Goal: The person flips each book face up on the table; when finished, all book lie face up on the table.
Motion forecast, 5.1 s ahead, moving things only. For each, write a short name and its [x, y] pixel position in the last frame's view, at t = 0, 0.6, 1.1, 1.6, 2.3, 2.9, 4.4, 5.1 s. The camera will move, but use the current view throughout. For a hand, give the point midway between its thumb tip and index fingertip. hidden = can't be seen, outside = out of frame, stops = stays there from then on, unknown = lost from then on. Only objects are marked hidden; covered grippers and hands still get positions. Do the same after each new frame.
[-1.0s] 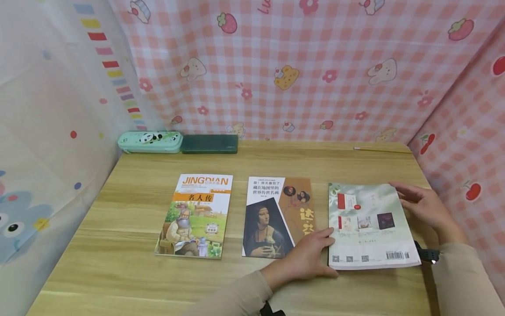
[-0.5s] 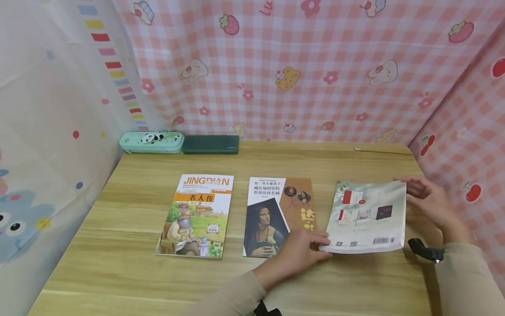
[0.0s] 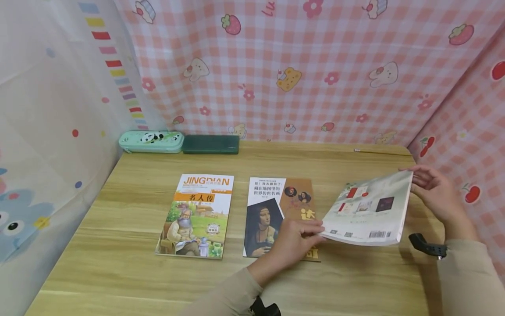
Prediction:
white book with dark cover picture: [369, 209] [373, 198] [365, 203] [358, 212] [354, 225] [355, 227] [360, 227] [360, 223]
left hand: [322, 230] [328, 230] [325, 229] [325, 234] [322, 245] [317, 220] [326, 230] [331, 231]
right hand: [397, 176] [402, 166] [395, 168] [379, 172] [356, 177] [365, 188] [373, 190] [365, 188]

